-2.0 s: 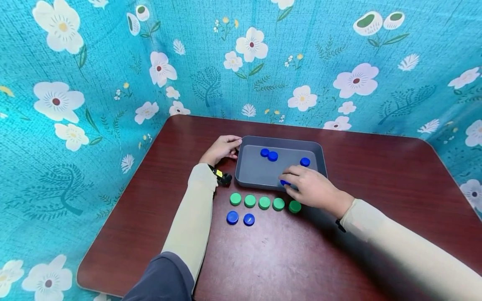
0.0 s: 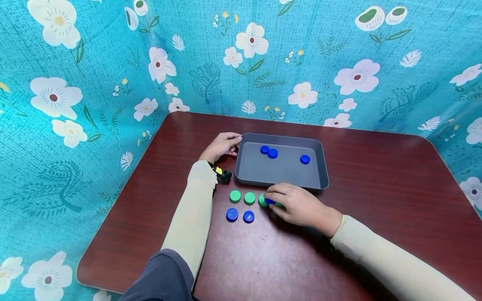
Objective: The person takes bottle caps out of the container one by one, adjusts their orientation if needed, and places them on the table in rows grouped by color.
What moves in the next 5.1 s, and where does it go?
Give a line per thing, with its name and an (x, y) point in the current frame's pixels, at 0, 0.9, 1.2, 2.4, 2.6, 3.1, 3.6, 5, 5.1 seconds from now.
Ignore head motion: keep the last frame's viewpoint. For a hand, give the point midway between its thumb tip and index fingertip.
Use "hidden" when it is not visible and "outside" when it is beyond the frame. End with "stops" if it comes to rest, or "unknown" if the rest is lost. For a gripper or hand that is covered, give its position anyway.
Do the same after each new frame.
blue bottle cap: (270, 201) (264, 208) (263, 211) (265, 215) stops
right hand: (271, 203) (265, 209) (264, 212) (266, 216) stops

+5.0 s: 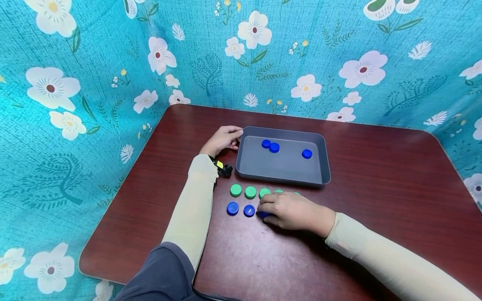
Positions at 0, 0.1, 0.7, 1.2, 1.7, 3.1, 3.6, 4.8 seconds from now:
right hand: (265, 216) (265, 215) (269, 210) (268, 198) (271, 178) (273, 152) stops

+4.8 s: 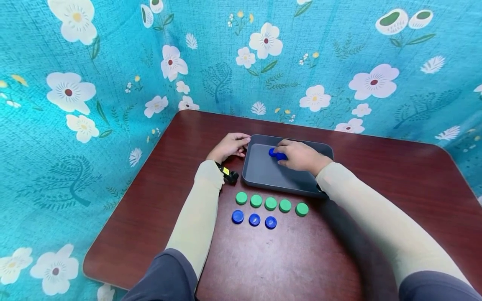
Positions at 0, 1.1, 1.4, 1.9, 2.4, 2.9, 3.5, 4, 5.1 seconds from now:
blue bottle cap: (281, 156) (280, 156) (281, 156) (283, 155) (281, 158) (281, 163) (282, 174) (283, 178) (288, 195)
right hand: (279, 158) (280, 158) (280, 158) (282, 158) (281, 161) (280, 167) (281, 177) (283, 180) (287, 198)

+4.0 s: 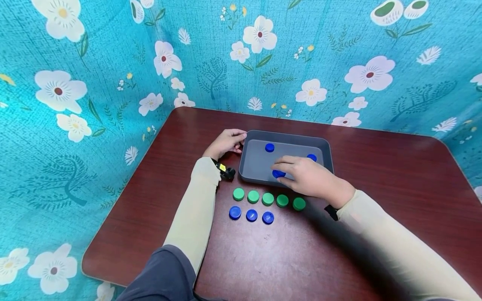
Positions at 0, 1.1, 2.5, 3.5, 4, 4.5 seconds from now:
blue bottle cap: (279, 174) (284, 191) (286, 208) (285, 215) (285, 217) (285, 219)
right hand: (279, 176) (283, 194) (287, 211) (285, 217) (286, 219) (285, 221)

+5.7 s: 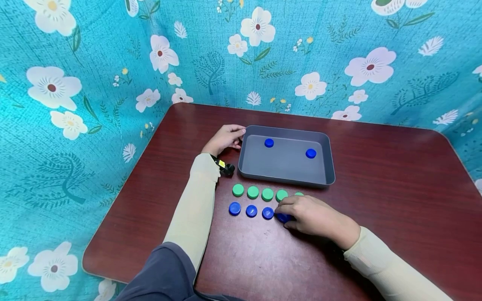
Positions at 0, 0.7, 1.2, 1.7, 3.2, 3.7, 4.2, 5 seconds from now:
right hand: (285, 220) (285, 217) (285, 207) (283, 189) (272, 161) (271, 157) (272, 149) (270, 146)

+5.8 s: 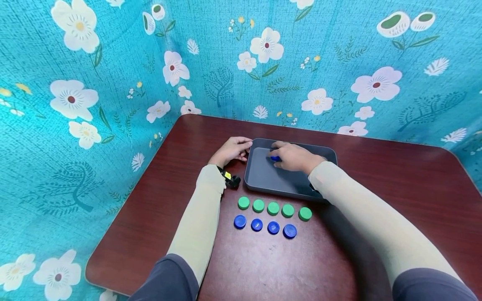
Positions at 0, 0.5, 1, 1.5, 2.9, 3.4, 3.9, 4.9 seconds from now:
blue bottle cap: (276, 158) (275, 160) (274, 160) (278, 162) (288, 164) (291, 168) (292, 172) (297, 180)
right hand: (274, 161) (275, 162) (275, 163) (279, 164) (289, 166) (291, 171) (292, 175) (297, 184)

